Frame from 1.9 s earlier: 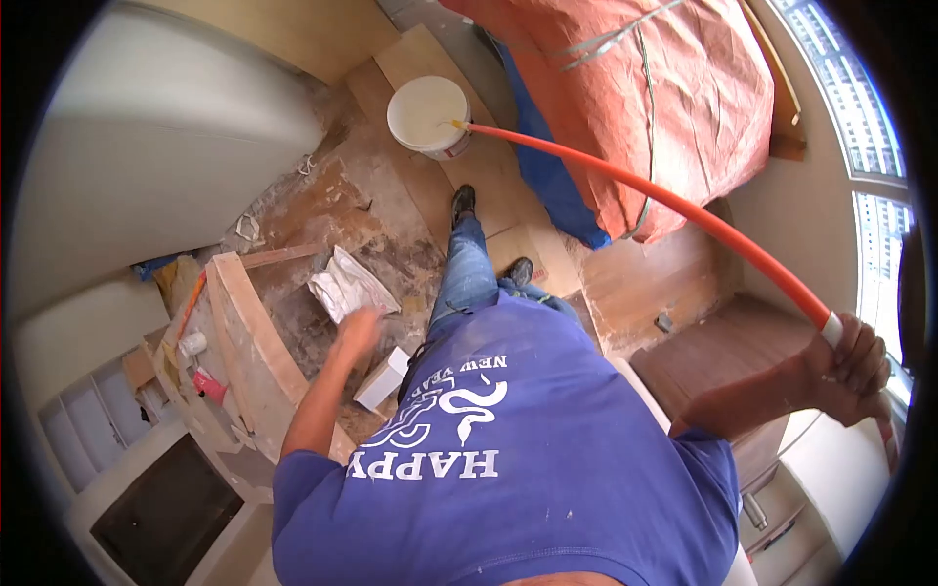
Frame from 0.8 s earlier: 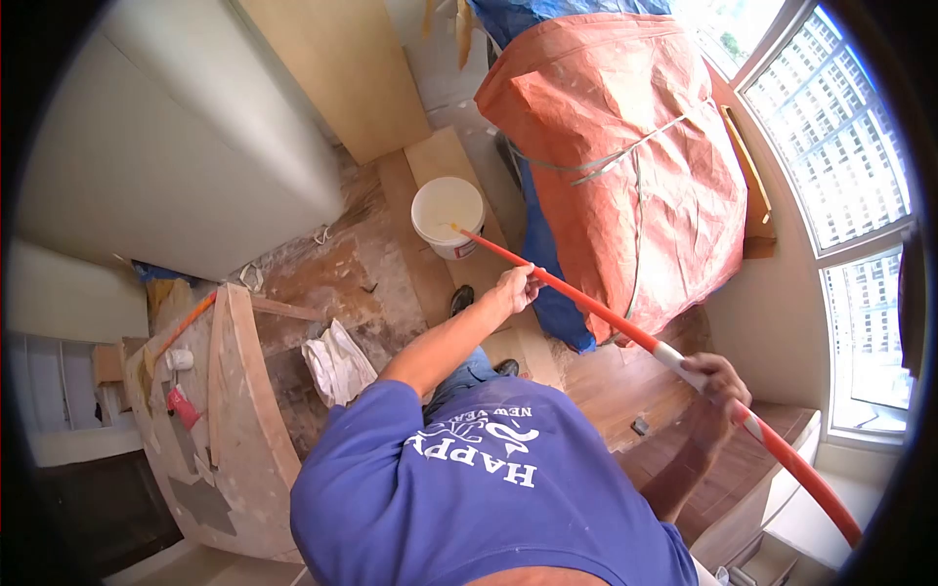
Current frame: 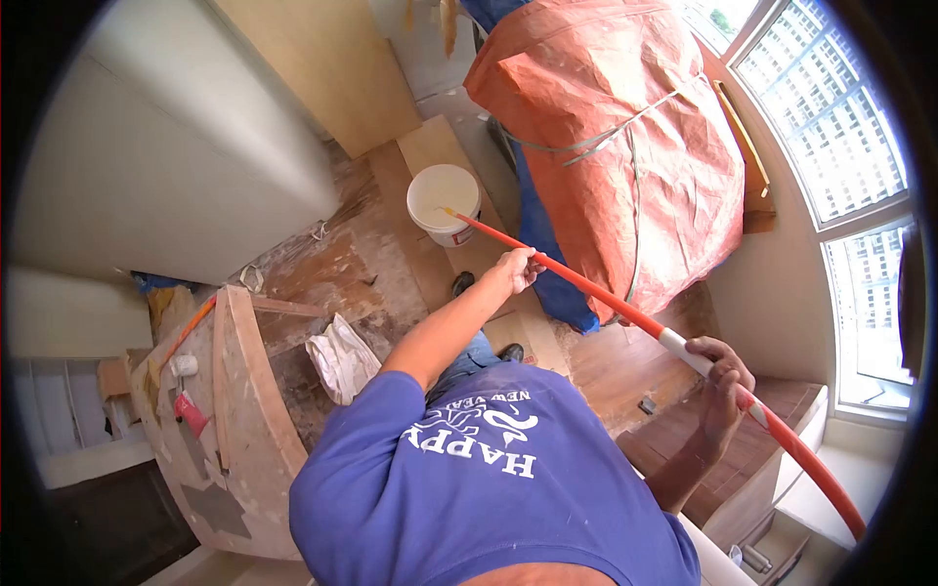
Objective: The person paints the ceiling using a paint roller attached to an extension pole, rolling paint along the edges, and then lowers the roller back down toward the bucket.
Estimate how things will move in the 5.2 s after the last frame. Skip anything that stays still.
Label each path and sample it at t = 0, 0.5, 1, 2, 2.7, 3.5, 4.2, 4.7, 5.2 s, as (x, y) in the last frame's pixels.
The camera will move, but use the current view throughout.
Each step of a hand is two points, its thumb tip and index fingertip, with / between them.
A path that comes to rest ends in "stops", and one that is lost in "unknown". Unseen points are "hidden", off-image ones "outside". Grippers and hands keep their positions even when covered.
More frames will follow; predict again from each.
paint roller on orange extension pole: (619, 305) (630, 322) (663, 345) (700, 273) (742, 337) (769, 342) (830, 256) (835, 140) (853, 106)
left hand: (533, 251)/(542, 255) (545, 258)/(552, 262) (563, 276)/(569, 281) (599, 237)/(605, 240) (664, 291)/(664, 289) (705, 295)/(706, 293) (840, 169)/(834, 147) unknown
right hand: (739, 368)/(717, 387) (736, 387)/(715, 394) (759, 418)/(749, 424) (796, 303)/(794, 319) (810, 372)/(801, 374) (831, 402)/(830, 410) (797, 381)/(796, 381) (773, 344)/(770, 339) unknown

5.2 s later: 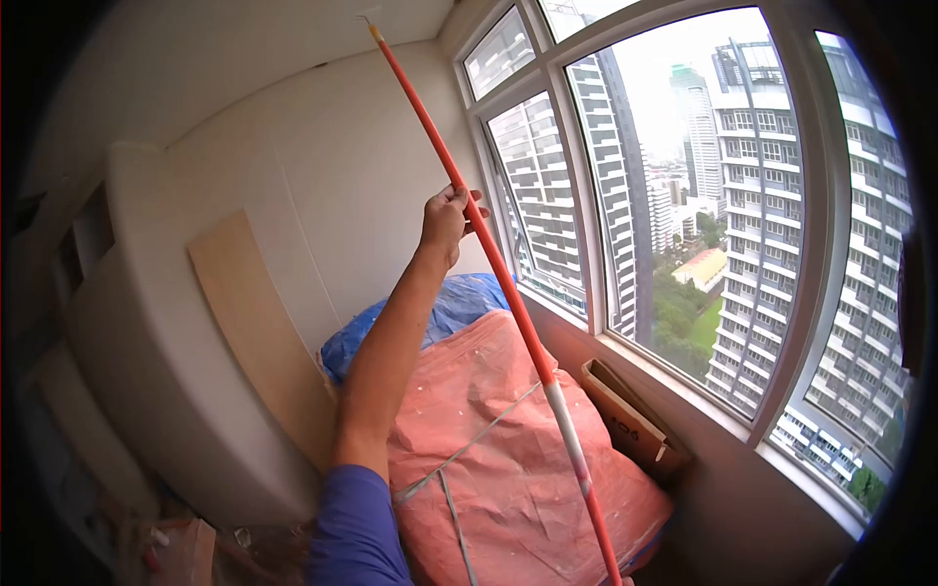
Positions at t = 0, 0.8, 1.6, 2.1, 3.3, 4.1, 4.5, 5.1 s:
paint roller on orange extension pole: (485, 338) (510, 213) (478, 179) (458, 151) (485, 187) (471, 173) (446, 155) (438, 154)

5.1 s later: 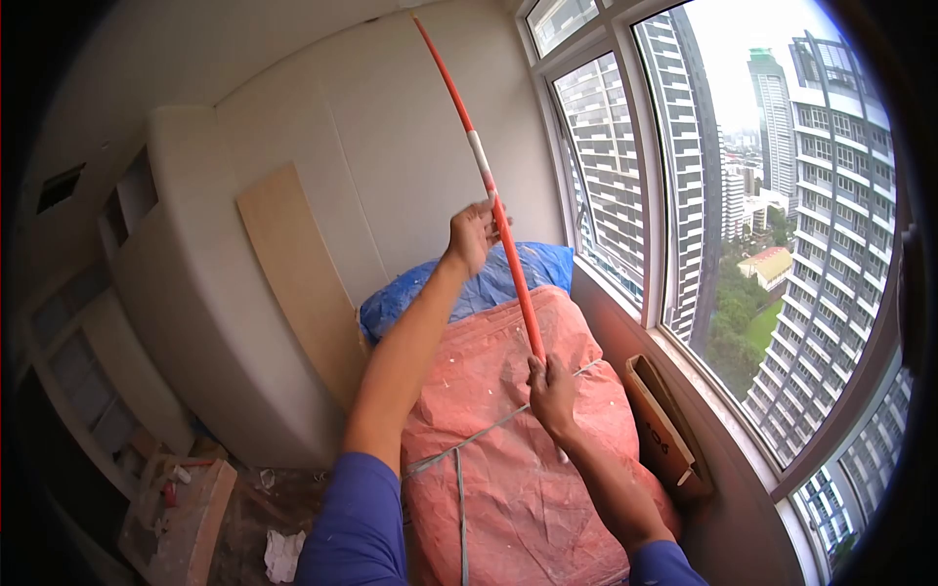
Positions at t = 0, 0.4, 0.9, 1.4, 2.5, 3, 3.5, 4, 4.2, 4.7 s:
paint roller on orange extension pole: (463, 114) (489, 153) (531, 200) (558, 193) (557, 131) (547, 100) (540, 93) (544, 111) (537, 96) (542, 101)
left hand: (486, 201)/(502, 202) (520, 348)/(549, 317) (563, 515)/(589, 432) (597, 499)/(612, 421) (601, 308)/(614, 284) (558, 182)/(569, 188) (551, 163)/(559, 171) (557, 203)/(568, 208) (541, 169)/(552, 178) (548, 180)/(556, 187)
right hand: (535, 359)/(538, 371) (574, 483)/(573, 492) (597, 568)/(595, 570) (611, 559)/(610, 558) (629, 452)/(631, 458) (610, 340)/(615, 347) (599, 319)/(603, 325) (604, 369)/(608, 376) (594, 329)/(594, 335) (601, 342)/(604, 348)

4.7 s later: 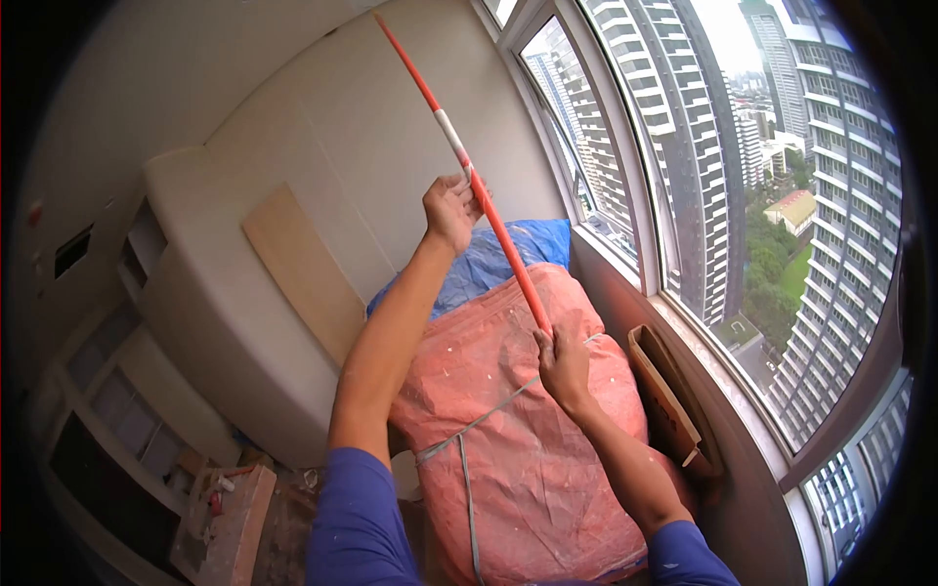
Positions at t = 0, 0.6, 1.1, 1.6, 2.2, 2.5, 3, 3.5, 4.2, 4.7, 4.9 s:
paint roller on orange extension pole: (429, 97) (434, 94) (429, 101) (425, 94) (436, 134) (464, 166) (491, 175) (487, 122) (476, 76) (477, 76) (482, 86)
left hand: (452, 174)/(478, 175) (455, 171)/(481, 172) (450, 176)/(475, 178) (447, 165)/(473, 168) (482, 355)/(522, 304) (502, 494)/(559, 430) (532, 537)/(591, 465) (553, 336)/(578, 294) (496, 147)/(510, 156) (496, 146)/(513, 154) (506, 163)/(522, 171)
right hand: (541, 331)/(549, 336) (543, 330)/(552, 334) (531, 330)/(540, 333) (530, 317)/(538, 320) (579, 480)/(583, 483) (604, 543)/(605, 545) (618, 569)/(618, 569) (626, 476)/(630, 482) (580, 308)/(584, 317) (582, 307)/(590, 316) (589, 329)/(598, 336)

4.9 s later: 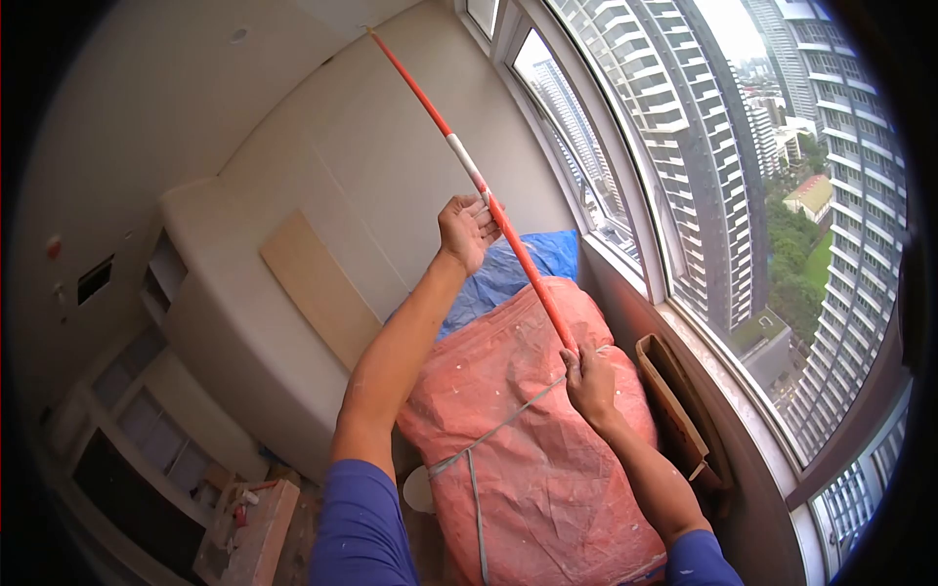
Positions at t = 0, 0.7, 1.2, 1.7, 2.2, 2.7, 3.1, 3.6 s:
paint roller on orange extension pole: (438, 119) (445, 106) (450, 145) (457, 190) (440, 159) (416, 117) (412, 123) (441, 205)
left hand: (468, 192)/(493, 196) (474, 179)/(499, 185) (505, 328)/(545, 290) (494, 515)/(558, 449) (495, 372)/(535, 308) (450, 188)/(464, 184) (439, 203)/(463, 201) (489, 425)/(531, 384)
right hand: (566, 350)/(577, 356) (571, 336)/(582, 342) (614, 468)/(619, 470) (620, 554)/(624, 552) (608, 485)/(613, 492) (544, 341)/(553, 348) (543, 357)/(553, 359) (601, 513)/(607, 514)

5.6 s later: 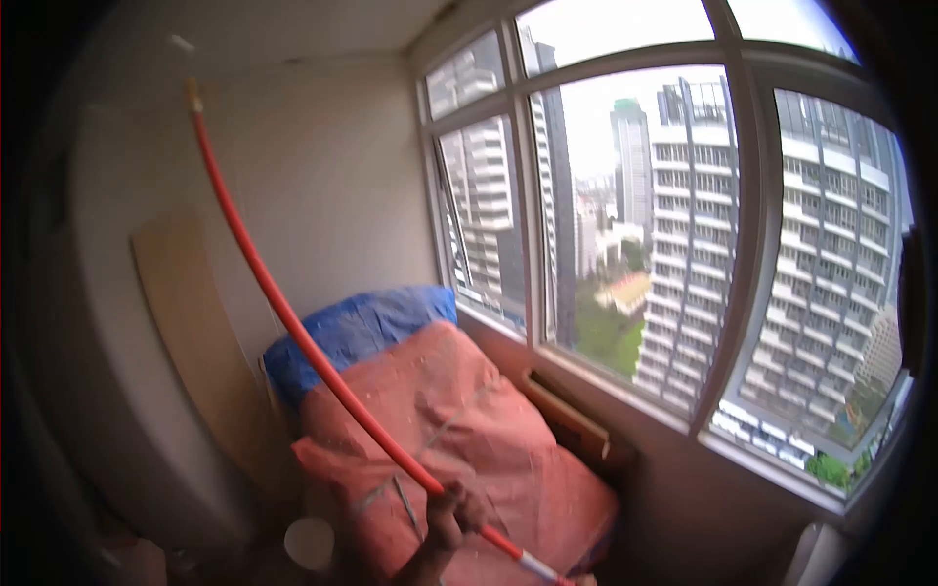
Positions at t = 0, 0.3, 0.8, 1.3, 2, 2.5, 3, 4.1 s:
paint roller on orange extension pole: (381, 437) (426, 511) outside outside outside (343, 553) (314, 543) (329, 549)
left hand: (450, 480)/(445, 510) (440, 483)/(447, 516) (364, 539)/(389, 541) outside (388, 573)/(390, 577) (338, 551)/(343, 551) (319, 546)/(325, 547) (331, 552)/(337, 553)
right hand: (557, 584)/outside (586, 580)/(593, 581) (669, 582)/(679, 582) (786, 531)/(787, 530) (773, 532)/(795, 541) (516, 520)/(543, 555) (427, 502)/(503, 536) (502, 516)/(567, 554)

